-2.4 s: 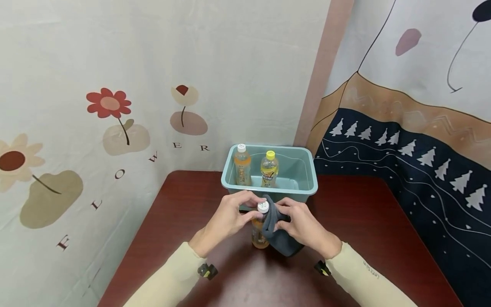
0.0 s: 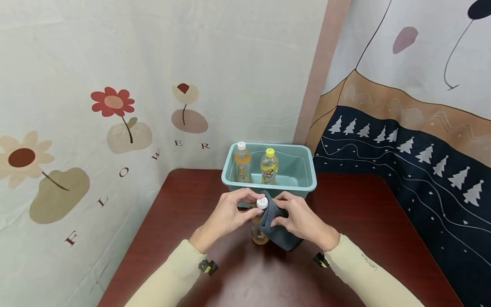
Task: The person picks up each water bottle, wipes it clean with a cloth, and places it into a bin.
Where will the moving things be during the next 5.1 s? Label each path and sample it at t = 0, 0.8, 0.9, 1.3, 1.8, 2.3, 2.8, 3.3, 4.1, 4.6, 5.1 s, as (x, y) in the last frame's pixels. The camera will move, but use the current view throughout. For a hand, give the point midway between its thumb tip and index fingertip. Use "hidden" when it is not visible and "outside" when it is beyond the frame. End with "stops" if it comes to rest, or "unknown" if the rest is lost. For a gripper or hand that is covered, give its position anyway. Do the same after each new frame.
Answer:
dark gray cloth: (278, 230) (282, 248) (282, 247) (281, 243) (279, 228) (275, 231) (280, 236) (283, 249) (283, 246) (282, 232) (280, 229)
right hand: (262, 215) (267, 233) (267, 233) (267, 226) (262, 212) (258, 213) (264, 219) (266, 236) (264, 230) (263, 214) (261, 213)

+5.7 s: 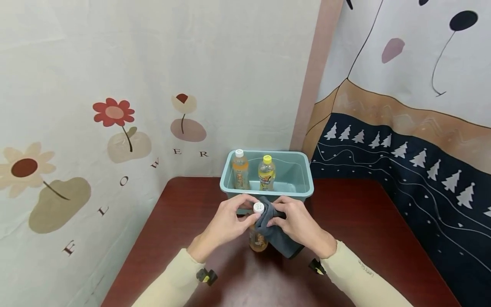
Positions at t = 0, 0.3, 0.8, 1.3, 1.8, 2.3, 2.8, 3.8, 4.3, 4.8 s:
dark gray cloth: (278, 235) (280, 234) (280, 232) (280, 232) (276, 234) (278, 244) (280, 255) (276, 232) (276, 234) (279, 247)
right hand: (259, 218) (262, 217) (262, 217) (263, 216) (258, 219) (261, 228) (265, 242) (256, 216) (257, 219) (261, 232)

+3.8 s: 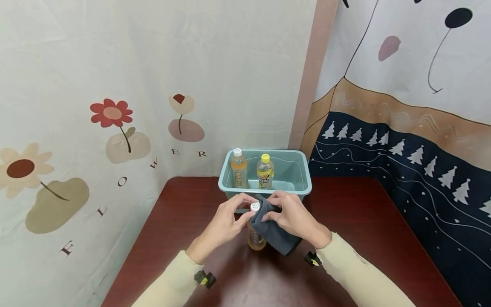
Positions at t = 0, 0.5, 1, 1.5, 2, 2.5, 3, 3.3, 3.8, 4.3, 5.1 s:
dark gray cloth: (275, 230) (275, 232) (278, 245) (279, 253) (280, 249) (278, 232) (275, 231) (275, 232) (278, 249) (279, 256) (281, 244)
right hand: (255, 214) (256, 218) (260, 230) (261, 240) (259, 231) (257, 216) (255, 217) (257, 219) (260, 232) (263, 240) (261, 226)

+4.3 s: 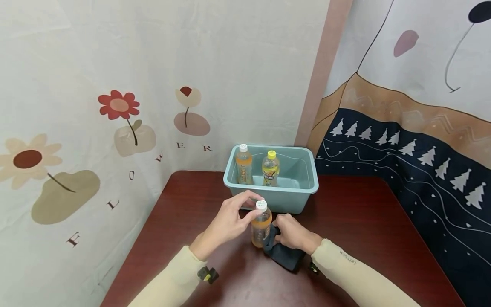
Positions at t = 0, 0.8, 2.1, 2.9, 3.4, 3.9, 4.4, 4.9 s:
dark gray cloth: (283, 253) (285, 242) (282, 230) (292, 226) (283, 225) (279, 229) (285, 242) (285, 251)
right hand: (267, 237) (266, 223) (264, 213) (276, 210) (264, 206) (263, 213) (266, 227) (268, 237)

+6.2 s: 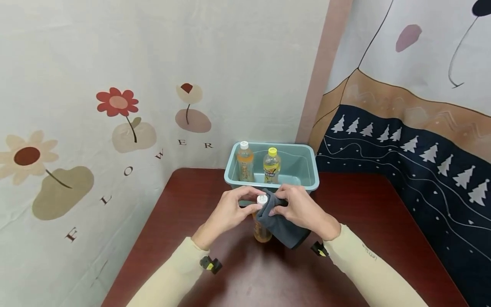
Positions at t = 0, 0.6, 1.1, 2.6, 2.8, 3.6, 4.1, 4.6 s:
dark gray cloth: (282, 224) (284, 230) (286, 249) (277, 227) (273, 229) (285, 244) (286, 250) (288, 239)
right hand: (263, 210) (266, 216) (267, 232) (259, 211) (256, 213) (264, 230) (266, 236) (263, 223)

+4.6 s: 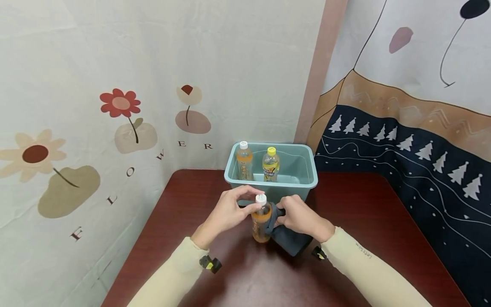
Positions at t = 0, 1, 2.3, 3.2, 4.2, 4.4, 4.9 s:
dark gray cloth: (288, 236) (283, 222) (288, 219) (283, 228) (285, 241) (287, 235) (280, 220)
right hand: (263, 220) (263, 208) (267, 197) (265, 210) (266, 225) (266, 217) (261, 202)

